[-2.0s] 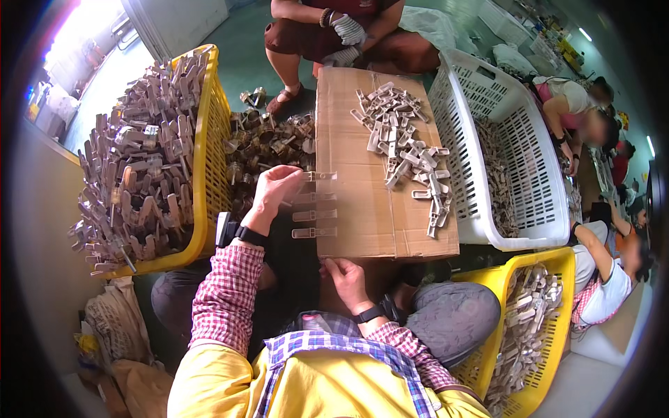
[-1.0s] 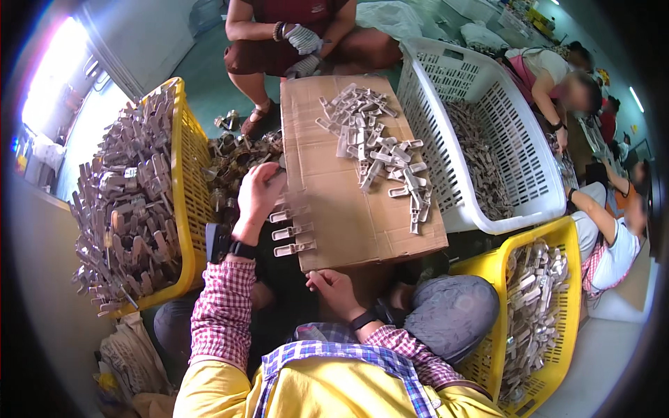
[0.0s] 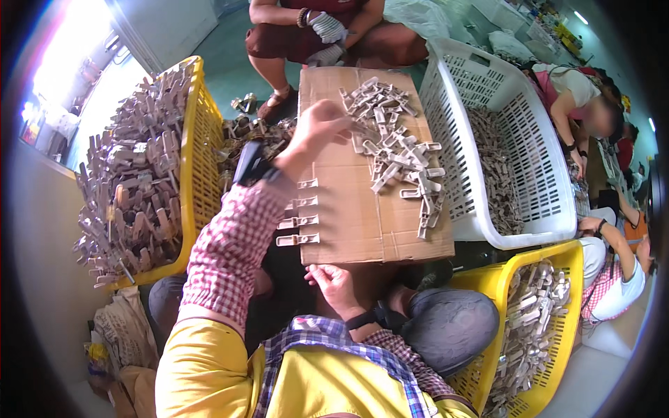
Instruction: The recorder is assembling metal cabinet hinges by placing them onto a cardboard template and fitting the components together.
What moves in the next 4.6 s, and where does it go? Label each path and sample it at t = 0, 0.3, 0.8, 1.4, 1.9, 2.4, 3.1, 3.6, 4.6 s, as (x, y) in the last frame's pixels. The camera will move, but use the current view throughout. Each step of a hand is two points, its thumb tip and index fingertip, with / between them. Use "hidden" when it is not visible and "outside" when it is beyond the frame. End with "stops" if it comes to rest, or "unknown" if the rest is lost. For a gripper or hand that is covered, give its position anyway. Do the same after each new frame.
beige plastic hinge clip: (355, 127) (294, 157) (298, 170) (296, 172) stops
left hand: (351, 120)/(346, 117) (281, 158)/(282, 156) (289, 167)/(290, 166) (320, 162)/(319, 150) (391, 168)/(397, 161) (287, 145)/(288, 145) (289, 152)/(290, 152) (287, 152)/(290, 152) (256, 195)/(255, 192)

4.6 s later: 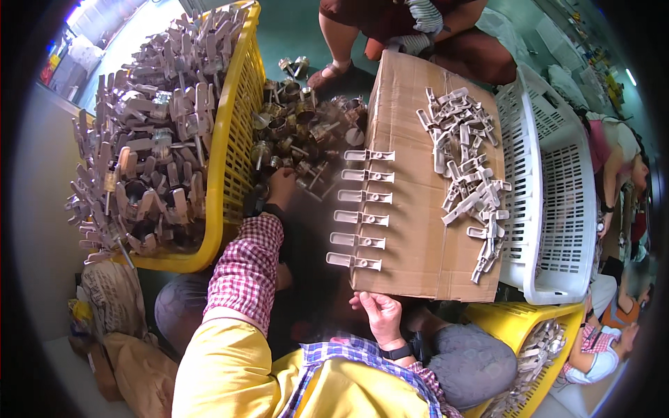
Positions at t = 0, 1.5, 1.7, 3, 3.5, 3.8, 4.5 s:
round metal hub with stem: hidden (368, 243) (369, 248) (373, 257) (369, 247) (393, 233) (392, 191)
left hand: (293, 173)/(291, 169) (345, 263)/(340, 255) (354, 268)/(348, 259) (366, 276)/(353, 271) (361, 266)/(357, 256) (379, 268)/(401, 233) (401, 210)/(406, 173)
right hand: (362, 297)/(357, 294) (359, 292)/(350, 291) (360, 293)/(351, 291) (399, 285)/(402, 249) (375, 269)/(379, 237) (385, 248)/(380, 220) (385, 217)/(392, 181)

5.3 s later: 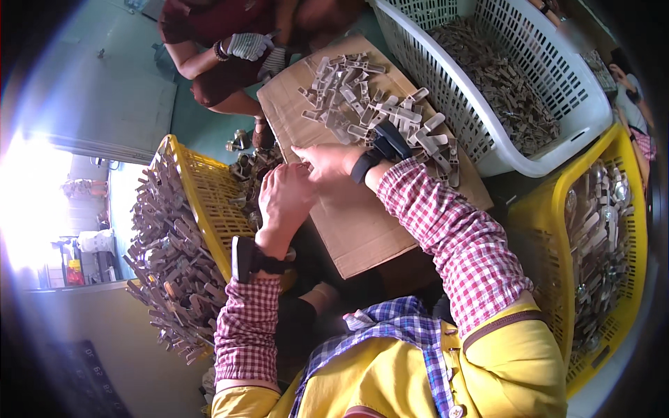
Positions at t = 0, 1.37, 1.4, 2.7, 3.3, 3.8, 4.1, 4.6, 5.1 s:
round metal hub with stem: (308, 171) (307, 177) (307, 176) (283, 142) (279, 124) (271, 105) (269, 109) (298, 179) (295, 169)
left hand: (315, 198)/(299, 165) (312, 198)/(298, 164) (312, 198)/(299, 164) (289, 161)/(282, 135) (282, 137)/(272, 110) (272, 121)/(261, 98) (273, 122)/(257, 96) (300, 200)/(287, 172) (299, 201)/(282, 162)
right hand: (301, 184)/(293, 147) (294, 136)/(295, 126) (295, 135)/(296, 125) (281, 149)/(277, 133) (275, 122)/(274, 116) (275, 119)/(267, 101) (272, 121)/(259, 92) (314, 189)/(300, 161) (307, 191)/(294, 160)

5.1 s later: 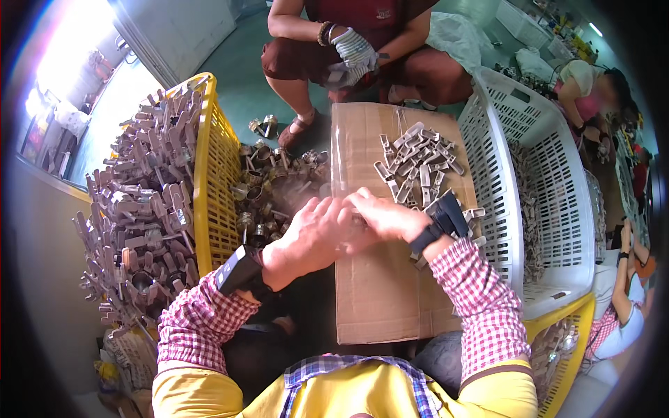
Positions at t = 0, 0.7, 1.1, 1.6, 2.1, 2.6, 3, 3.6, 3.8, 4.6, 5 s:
round metal hub with stem: (353, 223) (355, 229) (353, 230) (347, 196) (340, 184) (350, 160) (335, 140) (346, 133) (343, 170) (344, 158) (339, 169)
left hand: (342, 257)/(348, 209) (339, 256)/(347, 216) (344, 250)/(345, 219) (347, 215)/(352, 173) (343, 188)/(348, 168) (342, 174)/(350, 147) (335, 147)/(340, 127) (346, 147)/(345, 113) (344, 190)/(342, 146) (343, 171)/(340, 138) (343, 132)/(328, 112)
right hand: (354, 252)/(351, 209) (359, 253)/(354, 211) (353, 253)/(352, 205) (351, 218)/(348, 189) (345, 210)/(349, 170) (345, 162)/(341, 142) (340, 162)/(347, 129) (350, 148)/(355, 116) (348, 184)/(354, 151) (344, 175)/(350, 135) (353, 189)/(352, 155)

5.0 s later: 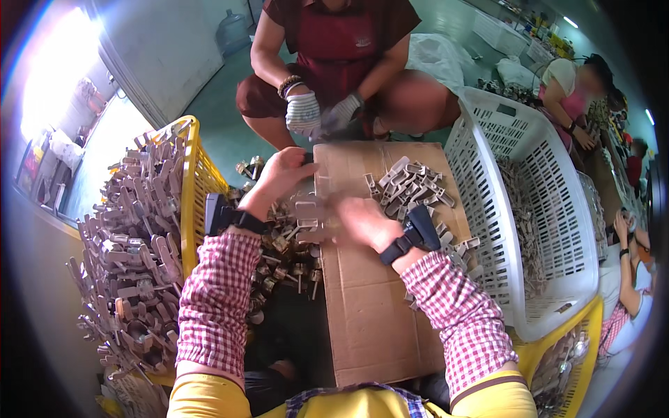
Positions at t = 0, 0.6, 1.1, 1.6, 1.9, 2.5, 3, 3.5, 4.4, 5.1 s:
round metal hub with stem: (323, 217) (330, 217) (326, 217) (326, 213) (323, 213) (363, 284) outside outside hidden hidden
left hand: (324, 179)/(308, 156) (328, 149)/(315, 150) (335, 156)/(332, 164) (336, 234)/(341, 227) (326, 242)/(336, 233) (322, 314)/(337, 307) unknown
right hand: (339, 237)/(336, 201) (345, 232)/(347, 198) (337, 237)/(350, 210) (338, 231)/(353, 206) (347, 212)/(353, 206) (377, 284)/(366, 286) outside outside (555, 382)/(525, 341) (464, 196)/(419, 211)

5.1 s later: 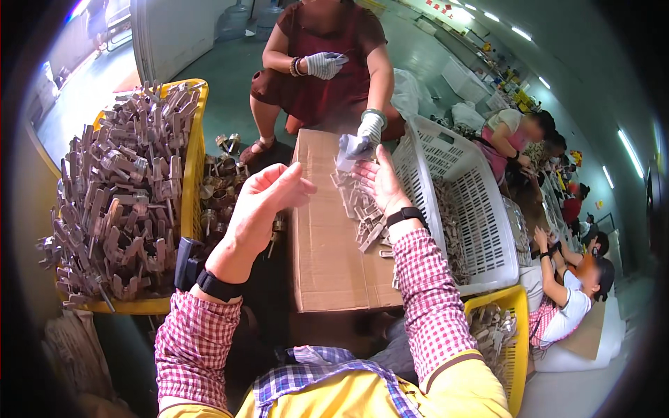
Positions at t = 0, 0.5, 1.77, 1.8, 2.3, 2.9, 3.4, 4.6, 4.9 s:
beige plastic hinge clip: hidden hidden hidden hidden hidden hidden (291, 256) (291, 278) (288, 278)
left hand: (294, 164)/(299, 186) (303, 173)/(304, 192) (313, 233)/(309, 235) (318, 240)/(313, 239) (389, 273)/(395, 253) (354, 254)/(360, 248) (279, 264)/(279, 256) (280, 276)/(280, 274) (276, 278)/(276, 275)
right hand: (382, 144)/(357, 163) (365, 163)/(359, 171) (296, 296)/(287, 304) (292, 296)/(284, 304) (280, 302)/(277, 308) (287, 297)/(278, 304) (294, 299)/(286, 305) stops

